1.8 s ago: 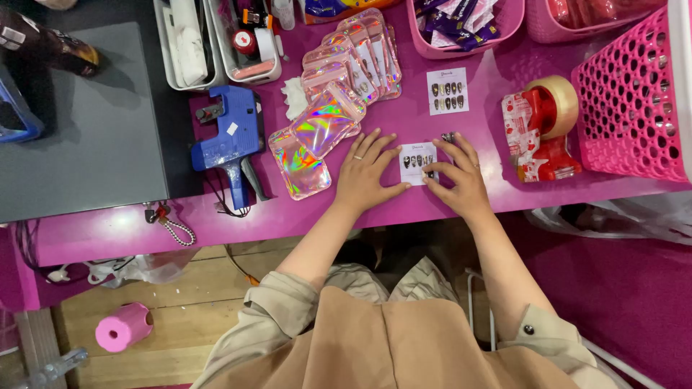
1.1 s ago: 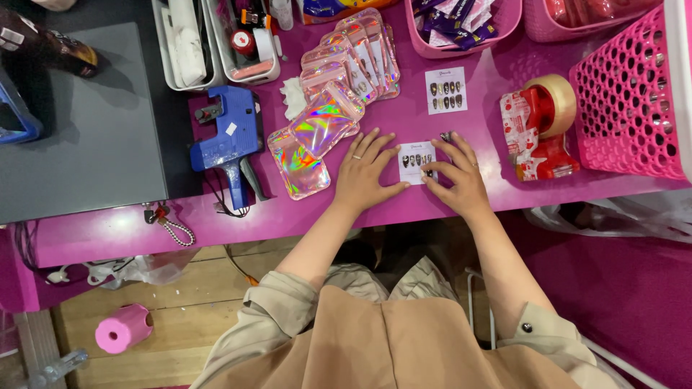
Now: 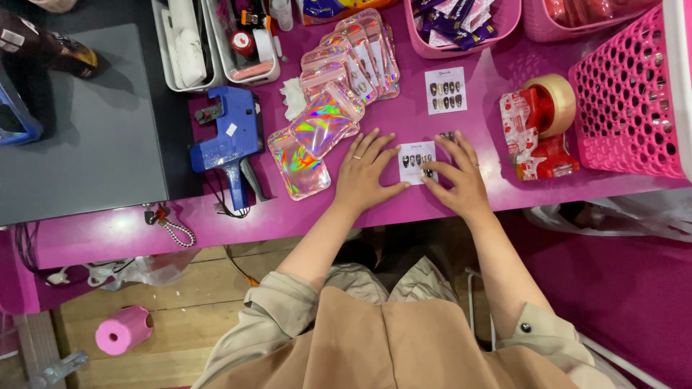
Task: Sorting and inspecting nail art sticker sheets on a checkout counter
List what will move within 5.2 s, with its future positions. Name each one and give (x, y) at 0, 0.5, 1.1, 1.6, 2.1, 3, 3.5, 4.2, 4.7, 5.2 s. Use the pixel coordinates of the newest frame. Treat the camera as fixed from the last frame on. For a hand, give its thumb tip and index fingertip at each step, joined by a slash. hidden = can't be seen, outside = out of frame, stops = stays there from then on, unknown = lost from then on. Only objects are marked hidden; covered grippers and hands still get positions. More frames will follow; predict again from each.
brown patterned press-on nail: hidden (450, 137) (451, 138) (436, 157) (418, 173) stops
right hand: (422, 176)/(424, 164) (440, 160)/(442, 147) (455, 141)/(455, 128) (437, 161)/(438, 150) (419, 177)/(418, 166) (419, 177)/(417, 167) (418, 178)/(417, 169) (419, 178)/(419, 168) (421, 176)/(420, 166) (443, 170)/(435, 161)

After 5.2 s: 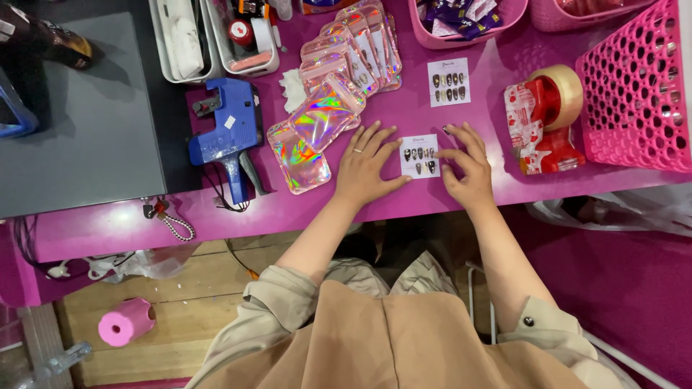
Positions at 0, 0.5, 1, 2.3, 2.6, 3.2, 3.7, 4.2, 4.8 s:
right hand: (446, 164)/(437, 154) (434, 169)/(431, 159) (430, 169)/(429, 159) (419, 170)/(419, 162) (421, 170)/(420, 162) (457, 137)/(452, 118) (450, 138)/(451, 124) (448, 143)/(453, 133) (453, 141)/(453, 133)

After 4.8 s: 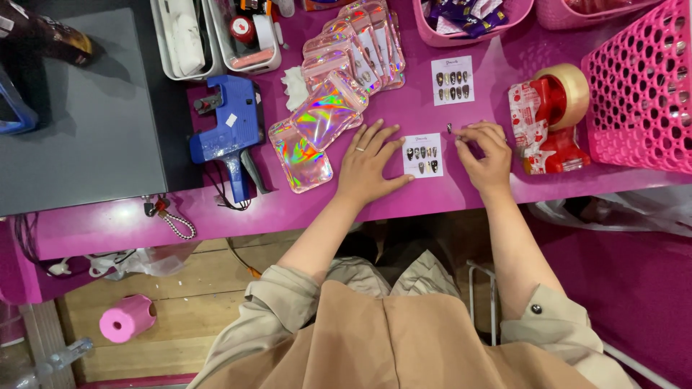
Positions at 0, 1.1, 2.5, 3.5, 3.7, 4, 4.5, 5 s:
small grey patterned press-on nail: (460, 138) (461, 135) (416, 168) stops
right hand: (456, 140)/(457, 132) (461, 139)/(467, 130) (417, 172)/(418, 162) (430, 163)/(427, 157) (424, 168)/(421, 160) (416, 172)/(417, 163) stops

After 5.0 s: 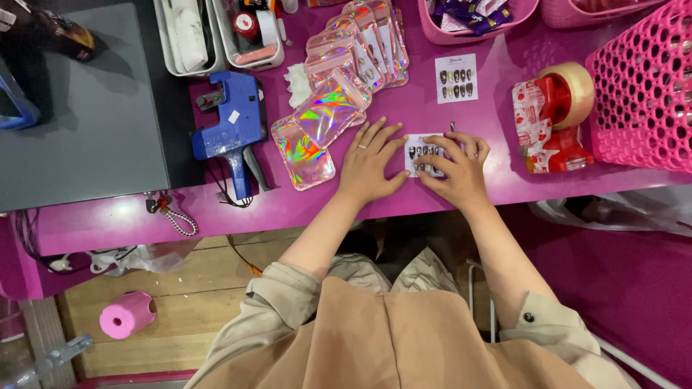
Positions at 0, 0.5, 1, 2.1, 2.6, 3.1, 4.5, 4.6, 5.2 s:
right hand: (418, 169)/(418, 161) (419, 169)/(420, 161) (418, 169)/(419, 161) (419, 169)/(419, 161) (418, 169)/(420, 162) (419, 170)/(419, 159) (438, 163)/(433, 154) (433, 167)/(429, 157) (419, 171)/(420, 162)

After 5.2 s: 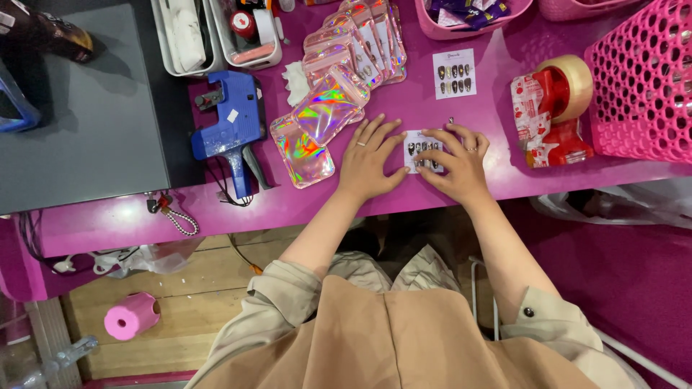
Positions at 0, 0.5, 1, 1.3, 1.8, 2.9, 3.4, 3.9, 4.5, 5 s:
right hand: (418, 166)/(419, 158) (419, 167)/(419, 158) (417, 167)/(419, 158) (417, 166)/(420, 158) (418, 168)/(419, 156) (424, 169)/(424, 156) (423, 169)/(424, 157) (433, 160)/(433, 154) (452, 142)/(453, 137) (456, 128)/(461, 112)

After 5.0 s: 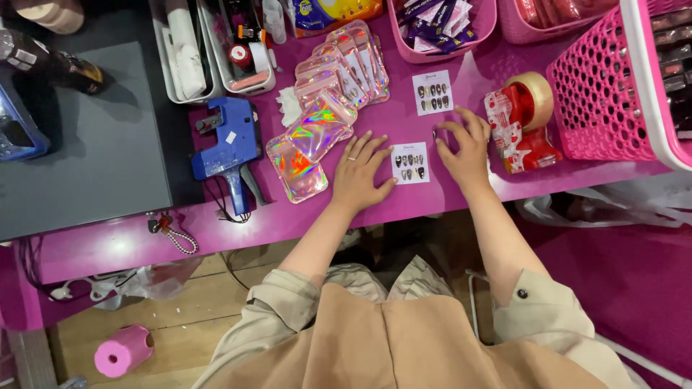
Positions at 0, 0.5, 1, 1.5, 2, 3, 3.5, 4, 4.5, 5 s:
small dark press-on nail: (435, 134) (435, 132) (402, 168) (400, 174) stops
right hand: (438, 140)/(441, 126) (435, 138)/(436, 128) (404, 169)/(403, 159) (399, 175)/(396, 168) (398, 177)/(396, 170) (405, 173)/(402, 164) (400, 175)/(400, 171) (398, 176)/(398, 171) (416, 165)/(411, 159) (400, 177)/(398, 171)

